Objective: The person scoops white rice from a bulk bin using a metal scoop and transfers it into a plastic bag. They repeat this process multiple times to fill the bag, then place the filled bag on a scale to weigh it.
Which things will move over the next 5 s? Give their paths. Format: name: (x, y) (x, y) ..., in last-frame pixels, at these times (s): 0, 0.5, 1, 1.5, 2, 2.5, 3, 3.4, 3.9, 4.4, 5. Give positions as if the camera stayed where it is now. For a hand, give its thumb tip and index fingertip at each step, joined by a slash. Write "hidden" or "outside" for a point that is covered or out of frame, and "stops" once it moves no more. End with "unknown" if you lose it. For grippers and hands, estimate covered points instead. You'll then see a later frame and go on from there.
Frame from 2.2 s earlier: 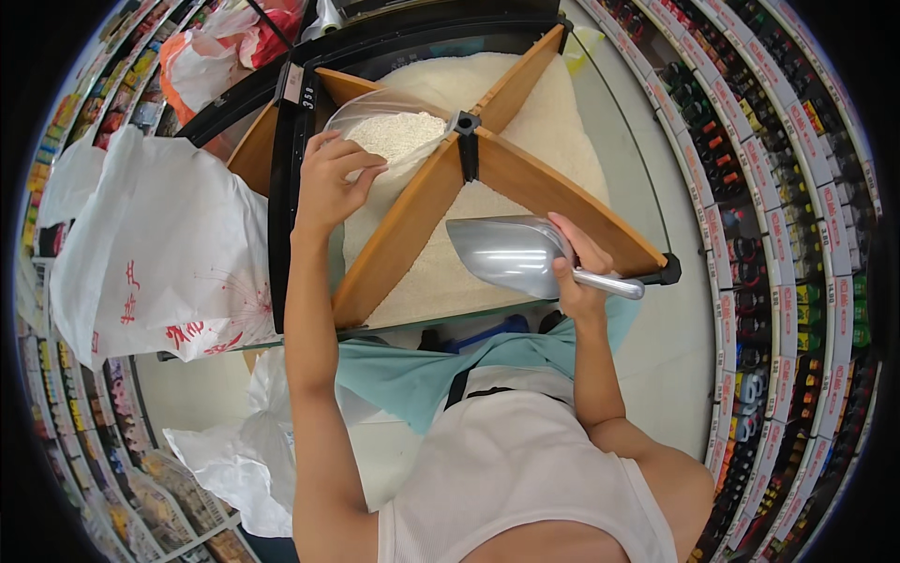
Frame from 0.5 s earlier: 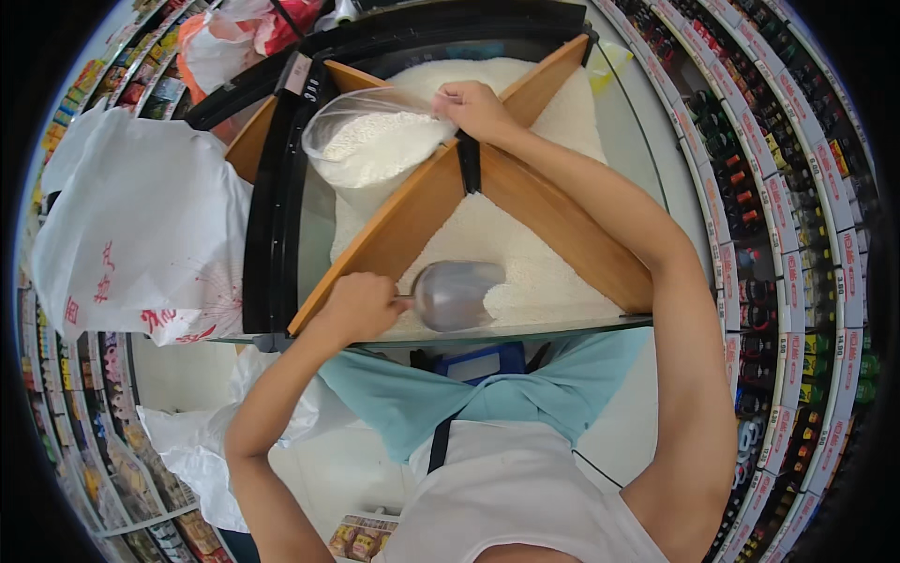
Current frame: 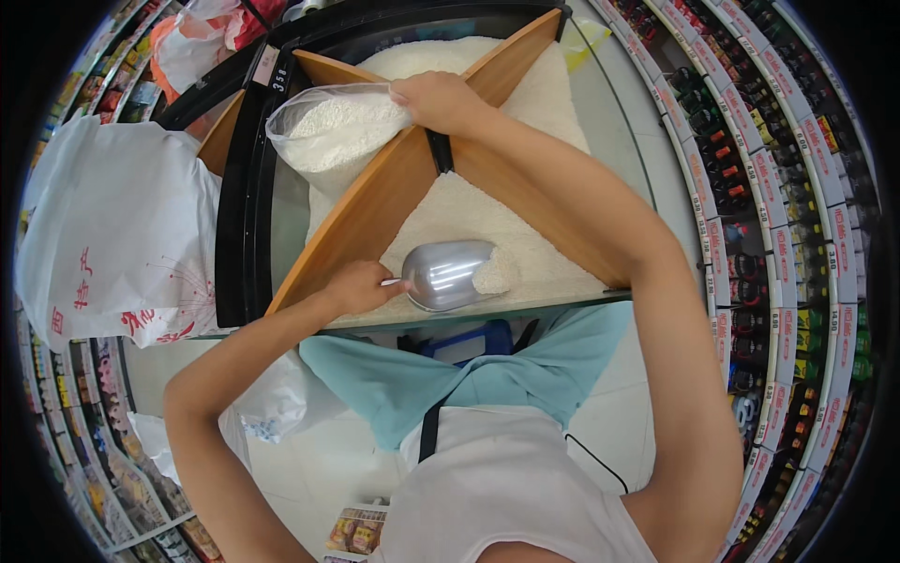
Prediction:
metal scoop: (450, 274) (453, 258) (359, 238) (250, 136) (245, 116) (368, 263) (422, 260) (455, 259) (464, 249) (431, 245) (279, 131)
clear plastic bag of rice: (337, 134) (344, 129) (350, 129) (364, 136) (371, 126) (349, 129) (349, 129) (350, 126) (346, 131) (353, 128) (377, 138)
left hand: (412, 286)/(383, 294) (390, 280)/(363, 293) (286, 303)/(287, 311) (180, 168)/(175, 197) (172, 129)/(159, 162) (286, 292)/(276, 291) (378, 270)/(368, 267) (419, 260)/(414, 247) (407, 255)/(417, 235) (355, 260)/(369, 227) (194, 177)/(216, 156)
right hand: (402, 99)/(404, 99) (405, 100)/(410, 103) (414, 87)/(414, 89) (419, 80)/(410, 84) stops

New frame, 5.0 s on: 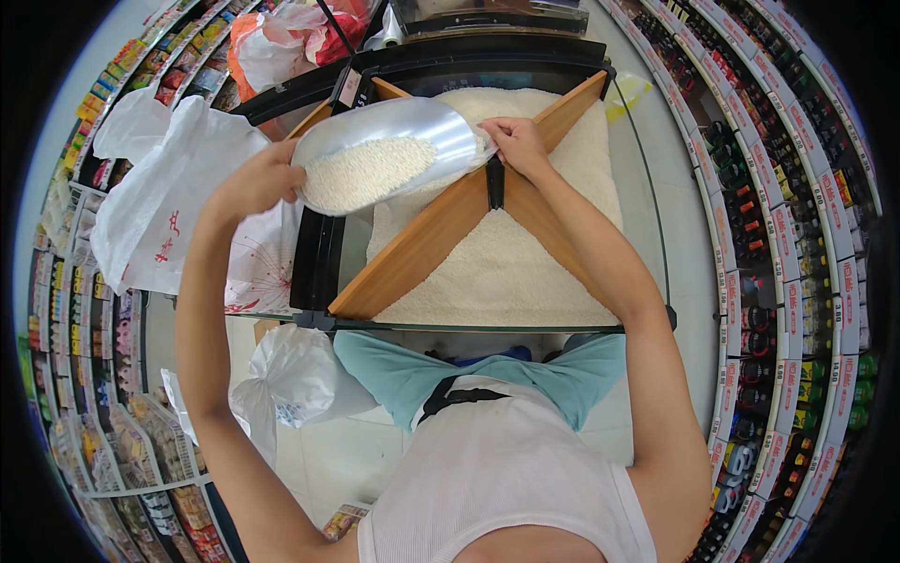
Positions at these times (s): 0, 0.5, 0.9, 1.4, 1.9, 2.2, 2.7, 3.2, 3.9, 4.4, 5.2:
metal scoop: (380, 155) (374, 138) (376, 121) (382, 211) (434, 251) (454, 269) (486, 286) (500, 294) (468, 278) (380, 162) (368, 139)
clear plastic bag of rice: (447, 172) (429, 163) (431, 166) (414, 139) (415, 162) (413, 169) (424, 159) (425, 159) (426, 158) (452, 162) (430, 160)
left hand: (304, 175)/(320, 162) (313, 129)/(322, 113) (309, 116)/(311, 91) (295, 220)/(298, 183) (374, 256)/(374, 235) (409, 267)/(405, 244) (453, 279)/(450, 261) (454, 285)/(458, 272) (407, 286)/(411, 272) (311, 190)/(319, 175) (302, 145)/(303, 122)
right hand: (485, 124)/(477, 127) (486, 124)/(478, 126) (486, 124)/(478, 126) (442, 111)/(444, 113) (464, 111)/(464, 111) (469, 121)/(466, 120) (484, 111)/(482, 108) stops

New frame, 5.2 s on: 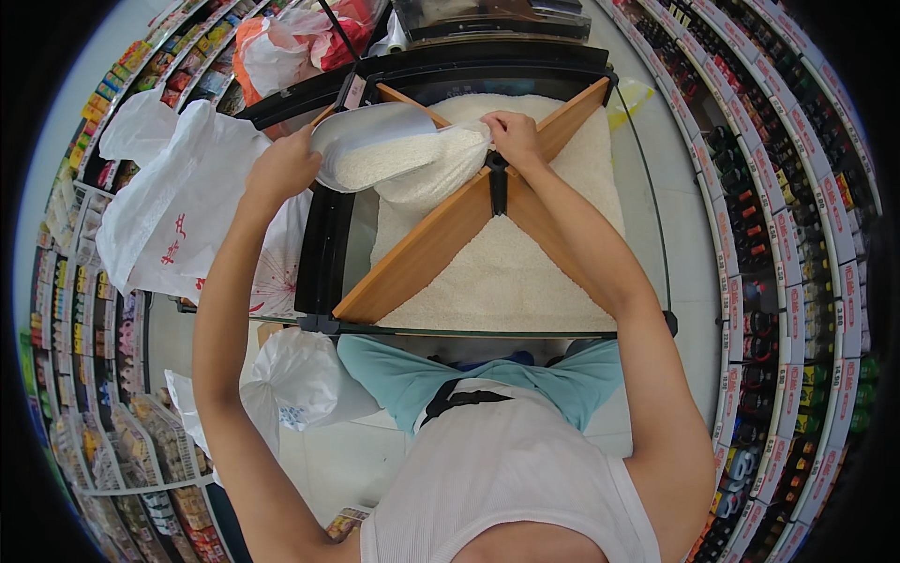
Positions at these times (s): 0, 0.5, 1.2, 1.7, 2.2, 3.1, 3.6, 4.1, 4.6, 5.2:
metal scoop: (371, 146) (369, 142) (368, 136) (385, 191) (497, 285) (489, 294) stops
clear plastic bag of rice: (433, 167) (433, 169) (431, 167) (466, 142) (432, 163) (429, 157) (433, 159) (425, 154) (416, 162) (401, 166)
left hand: (307, 152)/(308, 129) (306, 147)/(306, 128) (301, 144)/(307, 111) (307, 206)/(311, 173) (478, 288)/(476, 260) (410, 188)/(412, 231) (427, 213)/(434, 225) (405, 205)/(404, 218) (391, 176)/(382, 186) (354, 185)/(360, 184)
right hand: (487, 119)/(484, 118) (485, 118)/(483, 119) (483, 116)/(483, 117) (483, 116)/(482, 116) (484, 114)/(482, 114) (480, 130)/(478, 132) (489, 135)/(487, 138) (488, 137)/(486, 140) (479, 147)/(485, 153) (473, 165)/(476, 167)

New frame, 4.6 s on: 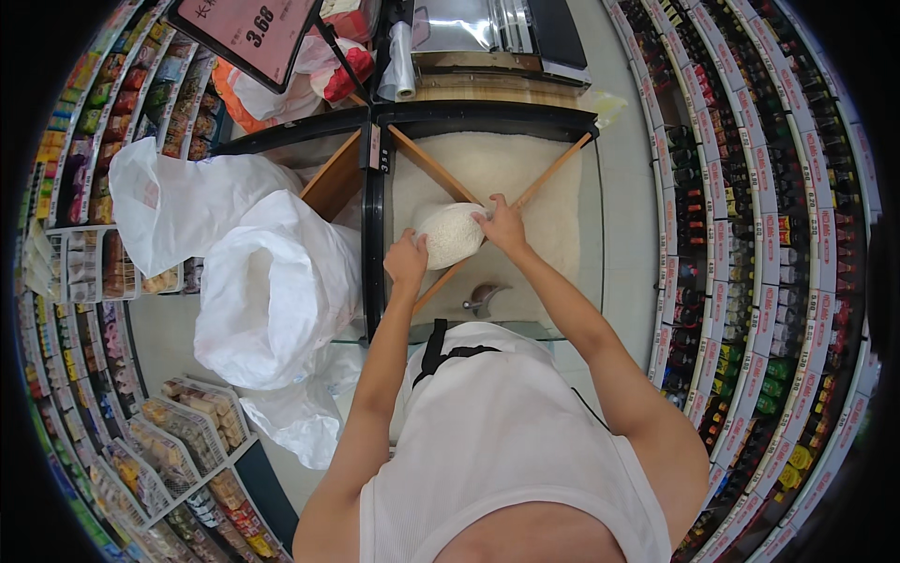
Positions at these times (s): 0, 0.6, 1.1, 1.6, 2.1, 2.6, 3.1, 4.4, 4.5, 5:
metal scoop: (484, 298) (484, 298) (494, 290) (510, 295) (497, 310) (495, 291) (469, 302) (513, 285) (511, 280) (472, 239)
clear plastic bag of rice: (447, 234) (438, 239) (440, 241) (439, 242) (439, 242) (439, 242) (439, 242) (440, 241) (438, 241) (431, 243)
left hand: (423, 235)/(413, 237) (394, 241)/(396, 236) (405, 252)/(393, 247) (483, 297)/(475, 273) (495, 291)/(501, 285) (423, 293)/(421, 292) (421, 298)/(418, 296) (418, 209)/(414, 206) stops
right hand: (487, 209)/(490, 210) (483, 226)/(484, 223) (478, 306)/(474, 303) (519, 278)/(524, 271) (504, 304)/(505, 278) (518, 292)/(517, 272) (493, 298)/(493, 282) (552, 304)/(553, 290) (551, 297)/(553, 283) (507, 240)/(511, 220)

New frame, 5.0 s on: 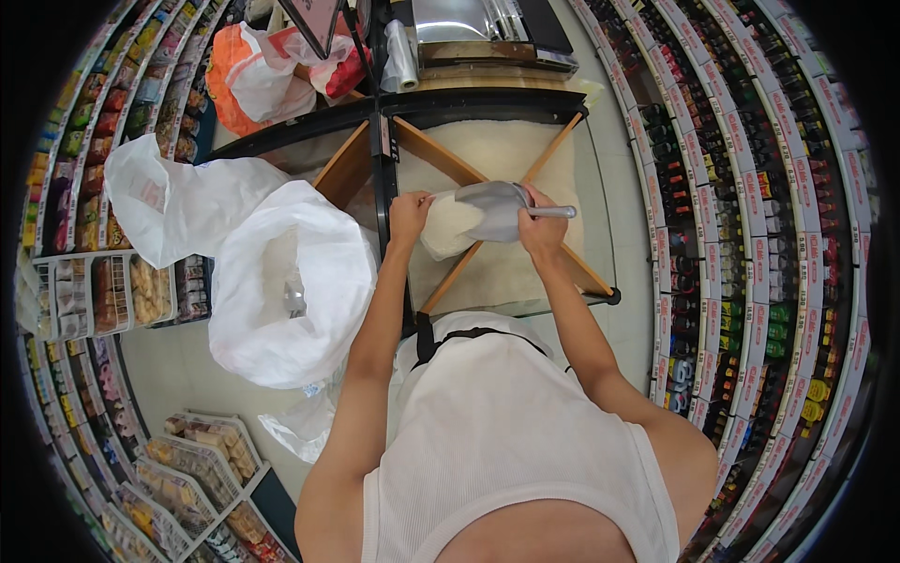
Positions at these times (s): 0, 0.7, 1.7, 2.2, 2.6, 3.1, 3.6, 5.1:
metal scoop: (495, 211) (510, 266) (510, 286) (545, 276) (527, 229) (522, 214) (507, 280) (547, 268)
left hand: (434, 195)/(430, 194) (427, 248)/(408, 244) (430, 244)/(421, 261) (425, 244)/(419, 258) (428, 246)/(422, 258) (429, 244)/(423, 257) (433, 253)/(433, 264) (431, 247)/(431, 268)
right hand: (530, 206)/(531, 188) (530, 266)/(532, 248) (541, 272)/(536, 271) (585, 274)/(580, 265) (569, 232)/(567, 213) (557, 215)/(555, 190) (527, 271)/(524, 256) (590, 260)/(581, 257)

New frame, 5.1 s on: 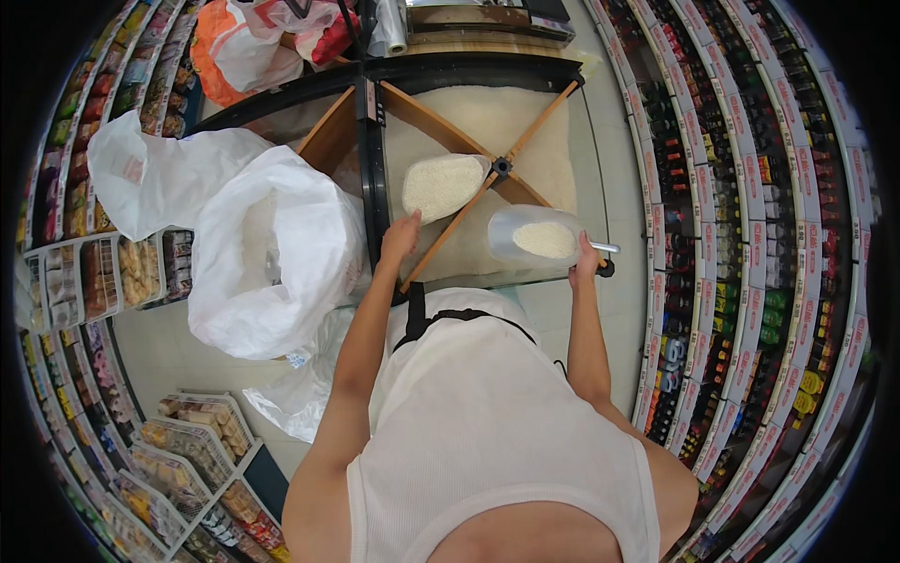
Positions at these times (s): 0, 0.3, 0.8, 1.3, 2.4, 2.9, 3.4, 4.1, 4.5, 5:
metal scoop: (539, 236) (540, 197) (518, 172) (505, 240) (499, 254) (519, 248) (513, 188) (518, 241) (468, 250) (473, 257)
left hand: (417, 212)/(417, 235) (418, 214)/(421, 233) (419, 216)/(422, 234) (410, 222)/(417, 233) (402, 185)/(408, 179) stops
right hand: (583, 230)/(574, 227) (589, 197)/(583, 191) (557, 159)/(557, 144) (522, 228)/(526, 216) (532, 236)/(523, 233) (562, 238)/(550, 235) (559, 177)/(558, 164) (545, 225)/(548, 214) (478, 240)/(482, 228) (498, 236)/(493, 231)

